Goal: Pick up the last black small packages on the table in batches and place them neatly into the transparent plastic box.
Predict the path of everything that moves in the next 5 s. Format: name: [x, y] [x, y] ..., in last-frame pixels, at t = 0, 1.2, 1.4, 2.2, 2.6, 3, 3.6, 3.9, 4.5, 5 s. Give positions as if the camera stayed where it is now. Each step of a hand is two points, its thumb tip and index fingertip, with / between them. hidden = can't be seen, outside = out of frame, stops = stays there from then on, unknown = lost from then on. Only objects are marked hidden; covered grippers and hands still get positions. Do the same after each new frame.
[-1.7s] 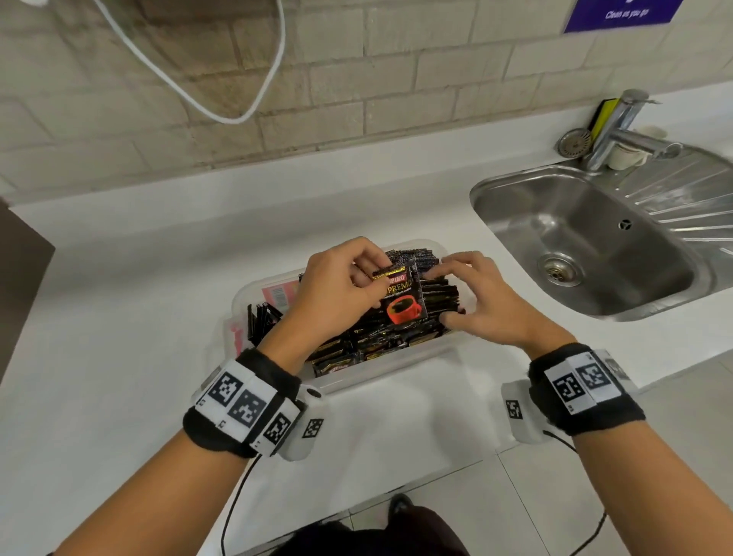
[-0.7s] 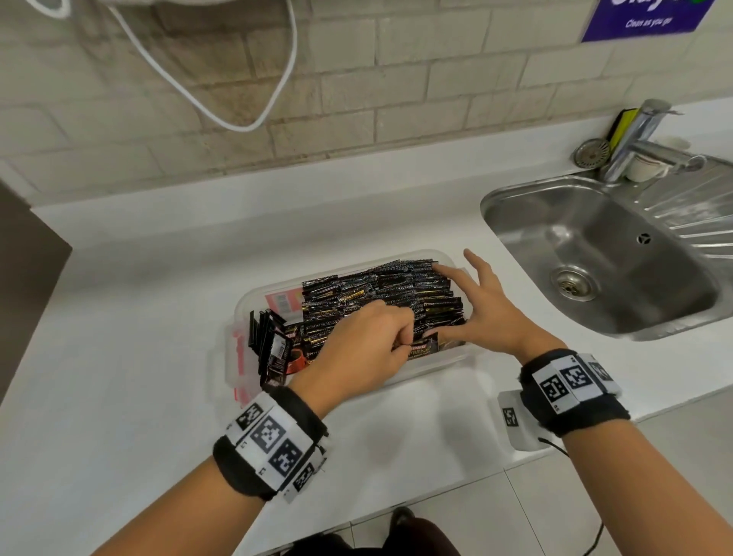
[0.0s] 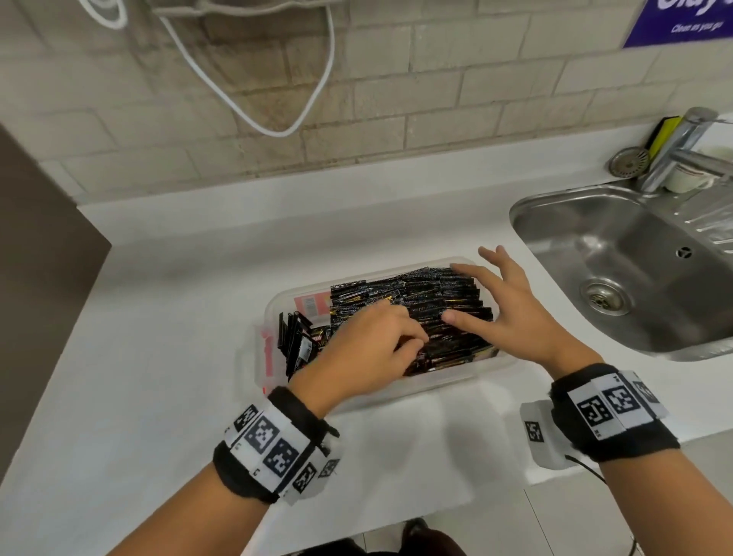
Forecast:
bunch of black coffee sachets: [298, 340] [301, 335] [288, 299] [387, 266] [420, 267] [444, 270] [530, 289] [536, 289] [540, 286] [538, 283]
black coffee sachet: hidden hidden hidden hidden [383, 232] [416, 255] [473, 307] [496, 341] hidden hidden
left hand: [422, 337]/[432, 339] [307, 336]/[330, 311] [311, 302]/[326, 267] [387, 256]/[395, 224] [401, 246]/[396, 236] [413, 261]/[437, 204] [464, 300]/[460, 285] [482, 336]/[486, 325] [499, 346]/[507, 346] [487, 306]/[495, 305]
right hand: [447, 318]/[449, 267] [354, 351]/[354, 298] [354, 334]/[353, 289] [410, 269]/[399, 248] [426, 270]/[418, 250] [436, 273]/[429, 245] [516, 287]/[507, 269] [517, 287]/[507, 273] [517, 286]/[508, 270] [513, 288]/[508, 265]

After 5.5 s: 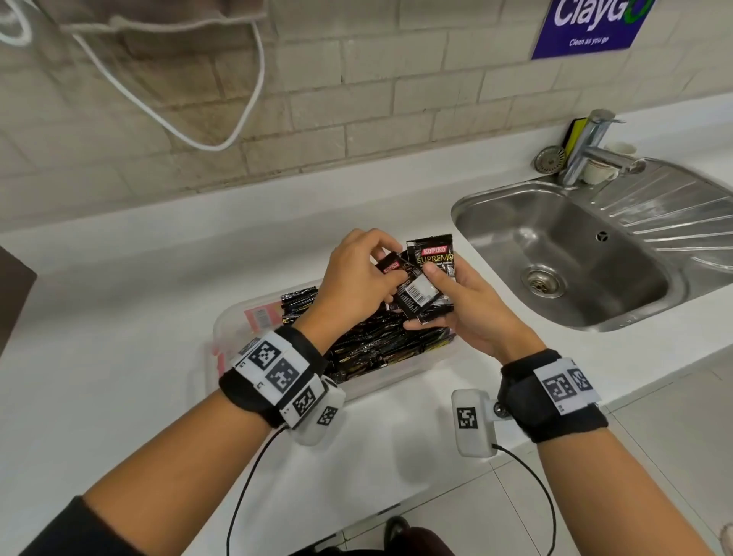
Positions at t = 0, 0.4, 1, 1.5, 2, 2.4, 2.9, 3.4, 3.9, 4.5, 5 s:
bunch of black coffee sachets: [431, 273] [438, 278] [456, 273] [450, 273] [445, 277] [438, 281] [409, 278] [410, 282] [428, 271] [415, 280] [411, 281]
black coffee sachet: [410, 287] [394, 280] [406, 336] [408, 341] hidden hidden hidden hidden hidden hidden hidden
black coffee sachet: hidden hidden hidden hidden hidden hidden hidden [393, 255] [361, 336] hidden hidden
left hand: [403, 272]/[399, 248] [391, 268]/[389, 248] [415, 331]/[424, 311] [411, 350]/[415, 335] [406, 345]/[416, 347] [409, 339]/[410, 346] [414, 258]/[396, 239] [391, 261]/[386, 243] [362, 321]/[374, 304] [365, 349]/[348, 372] [359, 362]/[359, 369]
right hand: [423, 265]/[413, 254] [432, 274]/[426, 260] [454, 267]/[452, 255] [448, 268]/[446, 257] [440, 271]/[438, 259] [428, 280]/[438, 265] [399, 274]/[401, 260] [402, 271]/[398, 259] [424, 274]/[431, 255] [413, 283]/[415, 263] [409, 283]/[412, 263]

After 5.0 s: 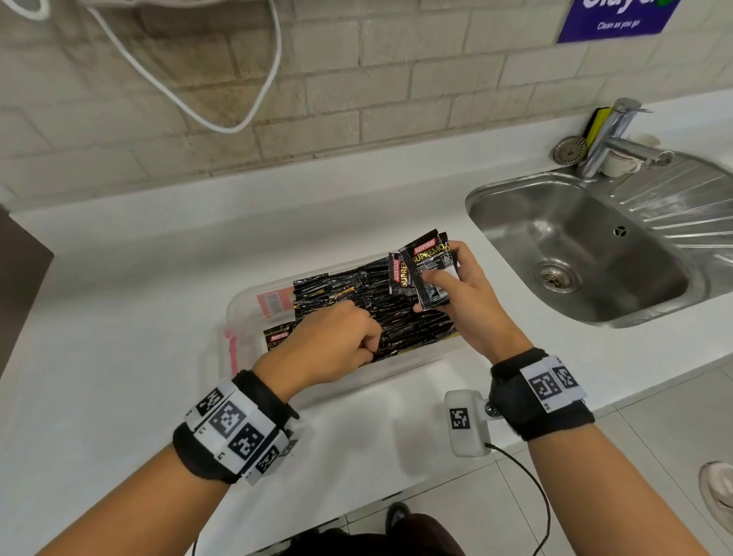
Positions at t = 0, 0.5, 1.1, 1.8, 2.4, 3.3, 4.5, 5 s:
bunch of black coffee sachets: [425, 269] [415, 276] [384, 277] [383, 273] [381, 275] [369, 287] [413, 271] [416, 274]
black coffee sachet: hidden hidden [346, 278] [304, 318] [312, 337] hidden hidden hidden
left hand: [371, 349]/[371, 356] [377, 349]/[369, 356] [342, 281]/[345, 245] [314, 307]/[310, 308] [323, 325]/[320, 316] [329, 364]/[330, 370] [343, 295]/[347, 290] [378, 346]/[387, 321]
right hand: [424, 272]/[427, 252] [415, 279]/[421, 257] [379, 279]/[374, 258] [376, 277]/[368, 258] [375, 279]/[367, 263] [370, 291]/[359, 273] [413, 280]/[402, 261] [415, 282]/[408, 261]

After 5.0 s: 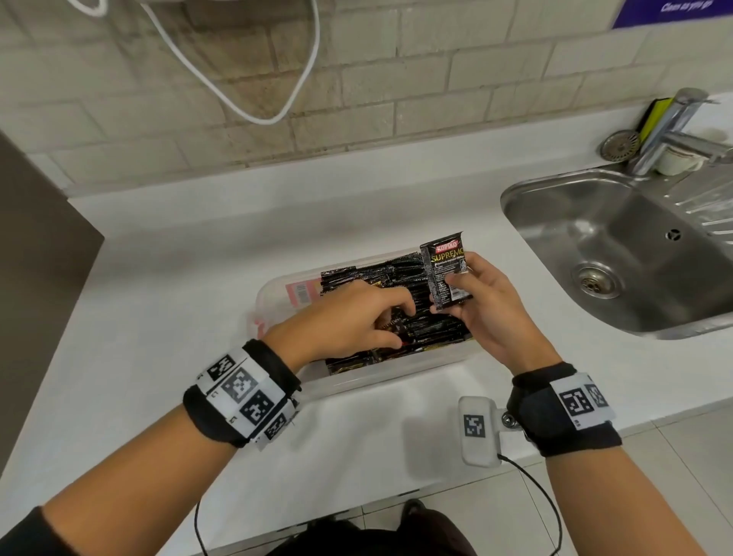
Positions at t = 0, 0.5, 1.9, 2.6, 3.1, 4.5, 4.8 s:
bunch of black coffee sachets: [446, 271] [445, 279] [432, 286] [431, 312] [426, 325] hidden hidden
left hand: [403, 342]/[413, 317] [393, 342]/[402, 344] [434, 289]/[429, 285] [425, 311]/[422, 303] [421, 329]/[420, 317] [307, 346]/[308, 340] [313, 360]/[315, 323]
right hand: [443, 279]/[437, 257] [442, 285]/[439, 265] [451, 286]/[439, 284] [460, 306]/[449, 319] [469, 302]/[447, 319] [410, 319]/[399, 284] [410, 320]/[399, 283]

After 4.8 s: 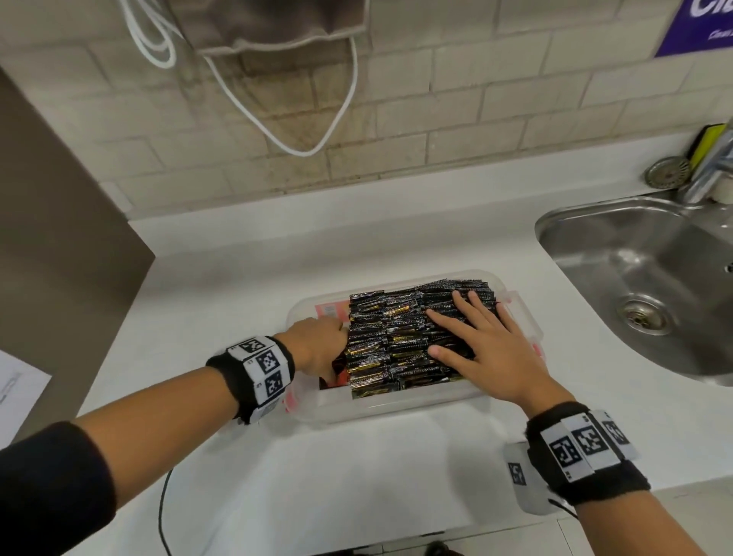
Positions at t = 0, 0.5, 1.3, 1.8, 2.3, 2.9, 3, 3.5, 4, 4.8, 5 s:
black coffee sachet: [337, 374] [325, 351] [468, 320] [511, 348] hidden hidden hidden hidden hidden hidden hidden
left hand: [338, 383]/[341, 346] [320, 343]/[342, 338] [463, 314]/[469, 312] [513, 360]/[517, 348] [505, 355]/[510, 363] [348, 297]/[337, 301] [357, 301]/[372, 315] [436, 348]/[373, 287] [429, 331]/[385, 277] [371, 287]/[381, 304] [383, 294]/[377, 300]
right hand: [436, 348]/[427, 310] [436, 343]/[426, 313] [509, 347]/[496, 304] [509, 340]/[500, 300] [505, 338]/[500, 302] [440, 375]/[424, 309] [433, 383]/[414, 314] [424, 369]/[410, 303] [415, 346]/[410, 290] [425, 366]/[418, 292] [420, 355]/[415, 289]

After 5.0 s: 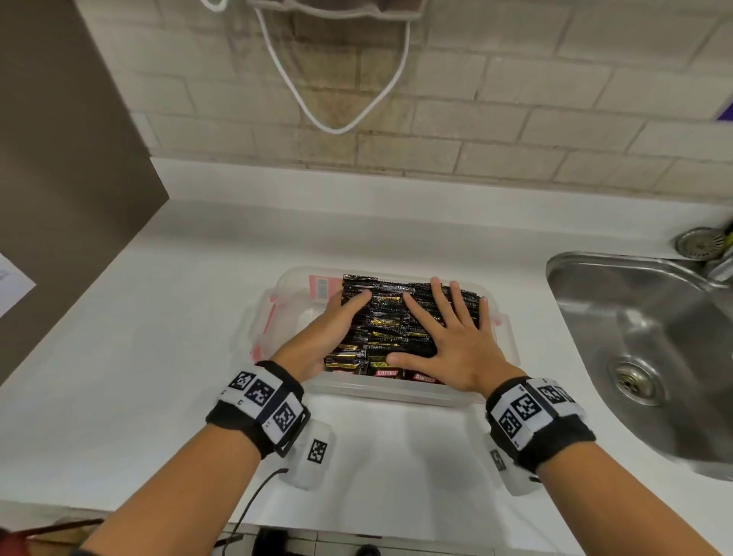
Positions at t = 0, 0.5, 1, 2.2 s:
left hand: [371, 289]/[366, 294] [411, 330]/[367, 271] [412, 325]/[371, 271] [335, 270]/[356, 293]

